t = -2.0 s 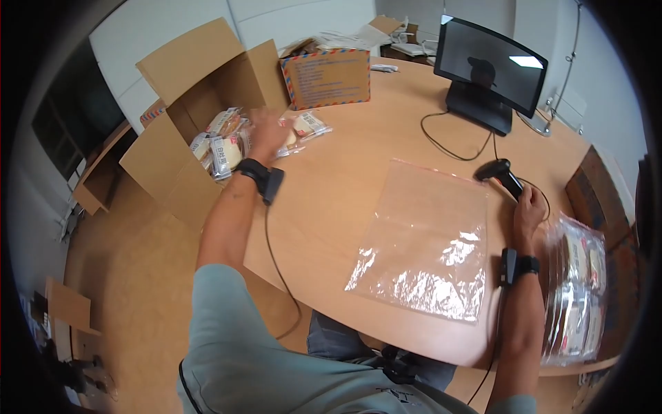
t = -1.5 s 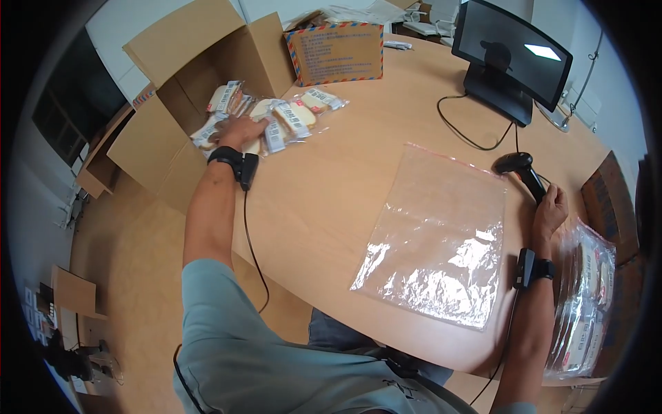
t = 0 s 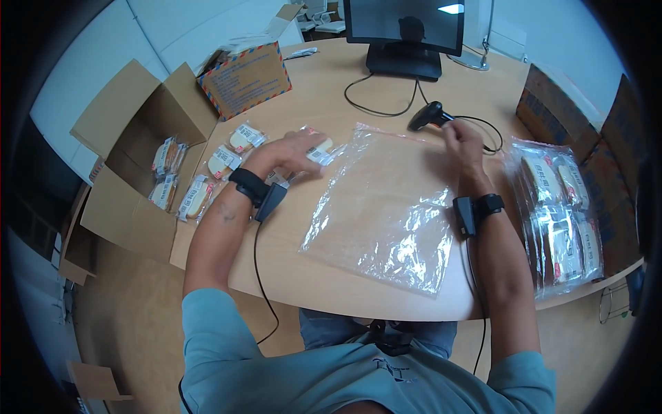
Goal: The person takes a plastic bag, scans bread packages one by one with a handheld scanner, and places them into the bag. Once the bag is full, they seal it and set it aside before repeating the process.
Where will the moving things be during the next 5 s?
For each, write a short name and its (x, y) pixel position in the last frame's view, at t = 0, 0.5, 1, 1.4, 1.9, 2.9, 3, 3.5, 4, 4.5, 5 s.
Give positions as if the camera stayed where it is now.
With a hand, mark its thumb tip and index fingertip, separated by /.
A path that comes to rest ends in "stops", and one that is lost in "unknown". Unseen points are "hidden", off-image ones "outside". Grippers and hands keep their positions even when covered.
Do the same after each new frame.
clear plastic zip bag: (385, 207) (385, 207) (385, 207) (385, 207) (385, 207) (385, 207) (385, 207) (385, 207) (385, 207) (400, 221) (403, 222)
black handheld barcode scanner: (434, 116) (444, 121) (438, 115) (445, 85) (421, 90) (436, 112) (436, 113) (428, 115) (409, 119) stops
wrapped bread slice: (313, 148) (305, 103) (362, 120) (359, 108) (359, 106) (345, 96) (343, 95) (395, 123) (405, 113) (398, 109) (385, 115)
left hand: (319, 167)/(323, 140) (279, 107)/(300, 99) (355, 129)/(358, 115) (360, 127)/(361, 105) (360, 128)/(349, 95) (342, 108)/(337, 88) (334, 106)/(334, 88) (370, 141)/(393, 113) (340, 146)/(350, 142) (345, 154)/(346, 151) (352, 148)/(350, 148)
right hand: (448, 127)/(447, 129) (408, 158)/(409, 159) (457, 123)/(462, 107) (449, 104)/(459, 96) (410, 113)/(427, 96) (441, 126)/(446, 114) (442, 127)/(447, 115) (404, 96)/(400, 112) (423, 96)/(424, 97) (417, 98)/(420, 97) (406, 99)/(405, 98)

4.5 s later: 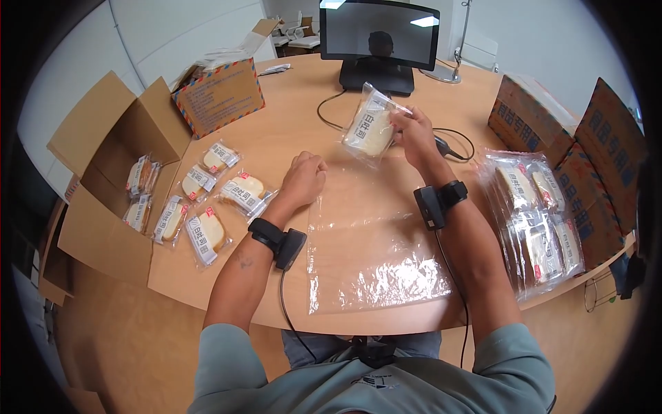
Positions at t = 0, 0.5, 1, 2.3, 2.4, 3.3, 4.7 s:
black handheld barcode scanner: (443, 147) (443, 147) (443, 147) (443, 147) (395, 133) (407, 131) (407, 126)
wrapped bread slice: (373, 127) (360, 133) (345, 196) (341, 225) stops
wrapped bread slice: (246, 193) (246, 193) (246, 193) (246, 193) (246, 193) (259, 136) (335, 140)
left hand: (320, 173)/(321, 170) (327, 167)/(325, 166) (327, 166)/(325, 167) (288, 163)/(285, 146) (265, 175)/(261, 161) (235, 132)/(251, 123) (321, 136)/(326, 124)
right hand: (392, 115)/(394, 114) (381, 116)/(380, 115) (357, 152)/(356, 165) (372, 142)/(371, 128) (399, 131)/(400, 120) (418, 144)/(421, 134) (409, 138)/(420, 129)

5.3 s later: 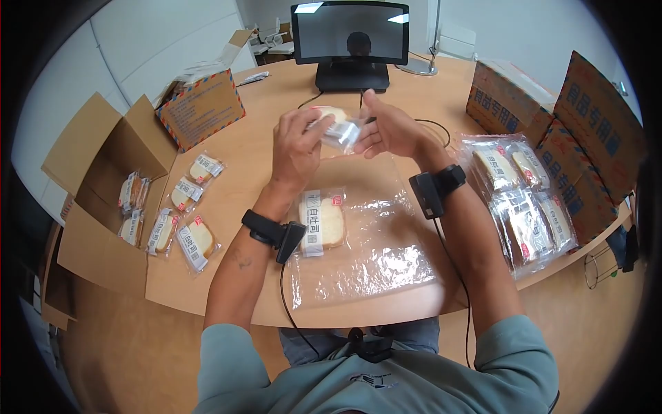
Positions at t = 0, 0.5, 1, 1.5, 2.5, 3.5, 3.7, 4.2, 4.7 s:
black handheld barcode scanner: (373, 123) (363, 127) (363, 127) (363, 127) (363, 127) (385, 119) (395, 103) (370, 102) (350, 116)
wrapped bread slice: (335, 126) (356, 118) (341, 123) (371, 167) (387, 218) stops
wrapped bread slice: (195, 241) (195, 241) (195, 241) (195, 241) (195, 241) (251, 158) (288, 141) (314, 140) (312, 144)
left hand: (313, 137)/(330, 117) (318, 169)/(317, 165) (321, 166)/(320, 165) (319, 160)/(315, 159) (303, 165)/(298, 154) (235, 148)/(246, 139) (263, 130)/(285, 121) (281, 130)/(316, 124) (282, 129)/(314, 120)
right hand: (362, 106)/(353, 126) (376, 105)/(373, 92) (348, 98)/(346, 100) (358, 144)/(357, 146) (366, 144)/(363, 137) (388, 131)/(394, 121) (389, 117)/(404, 105) (361, 119)/(376, 102) (341, 134)/(354, 114)

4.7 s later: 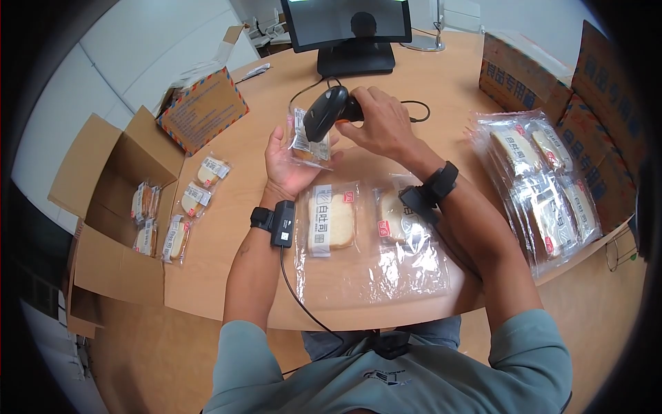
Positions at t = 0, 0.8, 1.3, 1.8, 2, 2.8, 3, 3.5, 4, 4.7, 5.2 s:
black handheld barcode scanner: (333, 111) (367, 107) (349, 121) (349, 121) (349, 121) (349, 121) (349, 121) (349, 121) (349, 121) (367, 116) (374, 114)
wrapped bread slice: (308, 140) (296, 137) (302, 134) (302, 130) (311, 140) (333, 113) (330, 113) (326, 160) (318, 194) stops
left hand: (279, 125)/(312, 112) (275, 129)/(298, 118) (296, 125)/(297, 116) (293, 114)/(303, 110) (313, 122)/(318, 119) (316, 166)/(320, 159) (318, 163)/(317, 161) (313, 154)/(312, 158) (314, 154)/(316, 156) (291, 148)/(286, 139) (214, 187)/(198, 191)
right hand: (342, 124)/(354, 101) (387, 114)/(388, 103) (375, 97)/(386, 78) (332, 127)/(338, 126) (325, 87)/(330, 78) (352, 89)/(354, 93) (350, 91)/(351, 96) (334, 128)/(338, 137) (314, 129)/(319, 145) (331, 110)/(333, 104) (403, 110)/(405, 97)

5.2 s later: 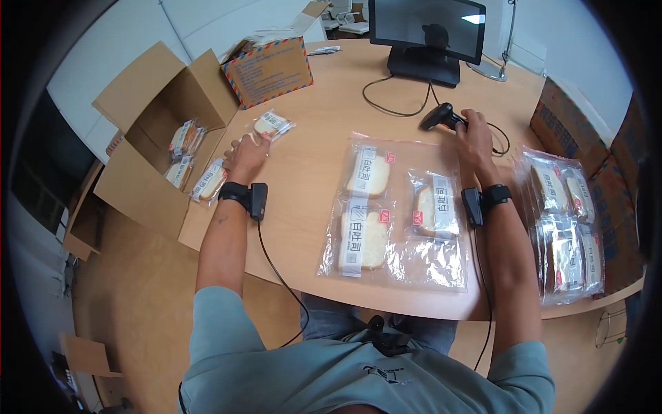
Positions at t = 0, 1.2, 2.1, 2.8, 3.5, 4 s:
black handheld barcode scanner: (444, 116) (456, 100) (450, 112) (452, 116) stops
wrapped bread slice: (244, 148) (392, 117) (381, 107) (398, 99) (420, 92) (415, 126)
left hand: (268, 140)/(249, 141) (360, 97)/(395, 109) (361, 97)/(388, 103) (406, 115)/(373, 75) (390, 142)/(386, 132) (388, 140)/(388, 137)
right hand: (462, 123)/(466, 112) (442, 115)/(460, 110) (454, 128)/(462, 116) (409, 97)/(411, 97) (439, 78)/(438, 80) (428, 101)/(427, 104)

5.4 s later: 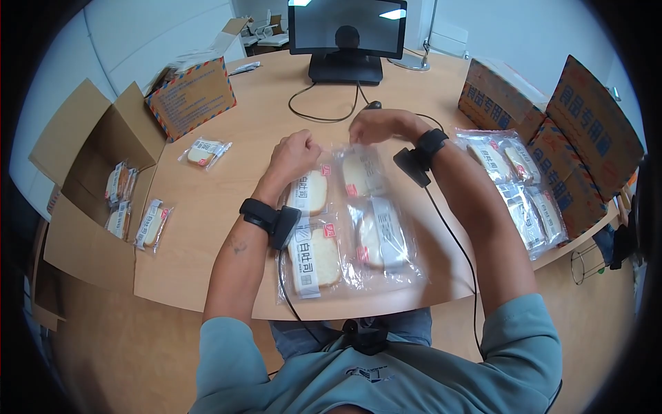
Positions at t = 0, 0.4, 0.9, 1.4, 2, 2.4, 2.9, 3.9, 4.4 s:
clear plastic zip bag: (346, 221) (347, 223) (344, 225) (344, 225) (342, 226) (344, 222) (344, 217) (347, 193) (370, 129)
wrapped bread slice: (313, 259) (313, 259) (313, 259) (313, 259) (313, 259) (313, 259) (315, 254) (319, 240) (351, 224)
wrapped bread slice: (381, 234) (381, 234) (381, 234) (381, 234) (381, 234) (381, 234) (381, 248) (390, 235) (450, 231)
wrapped bread slice: (309, 190) (309, 190) (309, 190) (309, 190) (309, 190) (309, 190) (308, 185) (312, 157) (306, 103)
wrapped bread slice: (362, 172) (365, 184) (370, 187) (370, 187) (370, 187) (370, 187) (372, 180) (383, 156) (452, 114)
left hand: (316, 147)/(309, 148) (315, 147)/(308, 148) (294, 149)/(282, 147) (300, 155)/(285, 140) (314, 186)/(299, 158) (294, 151)/(272, 154) (289, 151)/(290, 154) (284, 111)/(287, 114) (240, 44)/(245, 41)
right hand: (360, 140)/(360, 143) (358, 155)/(360, 156) (385, 151)/(389, 140) (381, 182)/(383, 177) (371, 227)/(376, 217) (387, 146)/(403, 159) (385, 146)/(385, 149) (393, 111)/(390, 119) (437, 39)/(423, 40)

